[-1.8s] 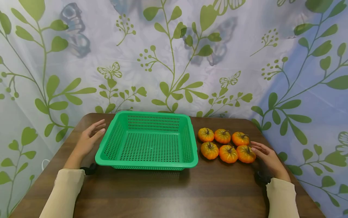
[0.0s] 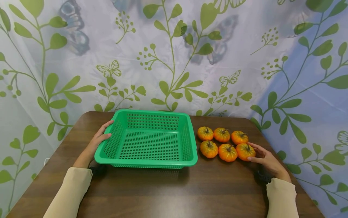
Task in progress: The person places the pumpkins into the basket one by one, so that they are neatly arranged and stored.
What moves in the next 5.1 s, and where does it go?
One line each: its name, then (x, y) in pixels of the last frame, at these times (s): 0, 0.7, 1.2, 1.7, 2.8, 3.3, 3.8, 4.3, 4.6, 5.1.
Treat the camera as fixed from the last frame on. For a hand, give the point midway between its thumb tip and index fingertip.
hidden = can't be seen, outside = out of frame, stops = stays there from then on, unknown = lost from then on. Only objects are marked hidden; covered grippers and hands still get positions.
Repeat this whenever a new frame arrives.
small orange pumpkin: (246, 152) (247, 149) (247, 144) (244, 142) (231, 138) (224, 137) (218, 137) (211, 135) (206, 134) (199, 132)
right hand: (251, 150) (252, 148) (253, 143) (250, 141) (237, 138) (230, 137) (223, 136) (216, 134) (212, 132) (204, 131)

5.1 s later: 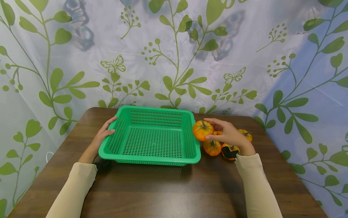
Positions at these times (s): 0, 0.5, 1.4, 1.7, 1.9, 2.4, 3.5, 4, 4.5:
small orange pumpkin: (203, 130) (195, 127) (178, 121) (172, 119) (169, 119) (162, 118) (142, 120) (139, 122) (138, 127)
right hand: (208, 129) (200, 126) (182, 119) (177, 117) (173, 117) (166, 116) (145, 118) (143, 121) (141, 125)

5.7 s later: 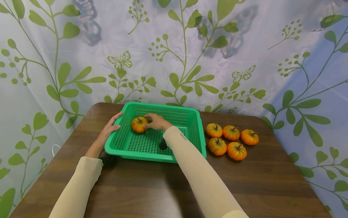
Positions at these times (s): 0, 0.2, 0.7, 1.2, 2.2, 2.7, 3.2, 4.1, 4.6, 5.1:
right hand: (146, 121) (145, 121) (144, 114) (144, 108) (151, 108) (158, 112) (169, 115) (194, 122) (204, 125) (215, 129)

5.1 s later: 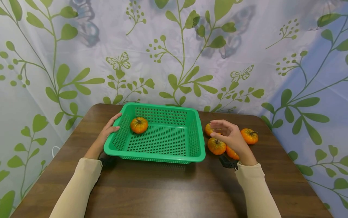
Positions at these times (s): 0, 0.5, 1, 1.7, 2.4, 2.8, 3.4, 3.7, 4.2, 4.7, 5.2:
small orange pumpkin: (233, 153) (233, 153) (233, 153) (233, 153) (233, 153) (236, 150) (237, 150) (237, 150) (238, 147) (240, 143) (238, 138)
right hand: (213, 129) (225, 132) (238, 133) (243, 139) (242, 144) (241, 147) (241, 148) (241, 148) (243, 145) (244, 140) (242, 136)

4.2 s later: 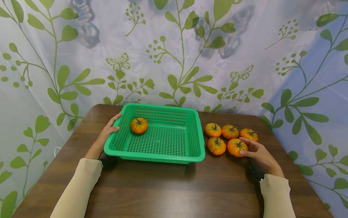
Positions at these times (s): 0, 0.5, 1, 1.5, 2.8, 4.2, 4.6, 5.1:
small orange pumpkin: (237, 147) (238, 143) (236, 138) (230, 136) (210, 135) (180, 125) (174, 122) (167, 120)
right hand: (243, 145) (244, 140) (242, 136) (236, 135) (214, 133) (184, 121) (177, 119) (171, 117)

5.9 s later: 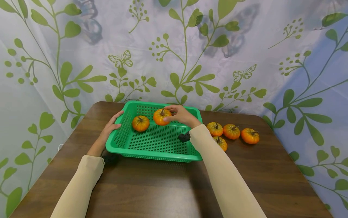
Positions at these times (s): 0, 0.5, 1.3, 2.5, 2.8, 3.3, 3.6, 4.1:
small orange pumpkin: (162, 117) (160, 119) (159, 125) stops
right hand: (166, 114) (163, 116) (162, 122) (162, 120) (163, 117) (165, 113) (167, 108) (170, 103)

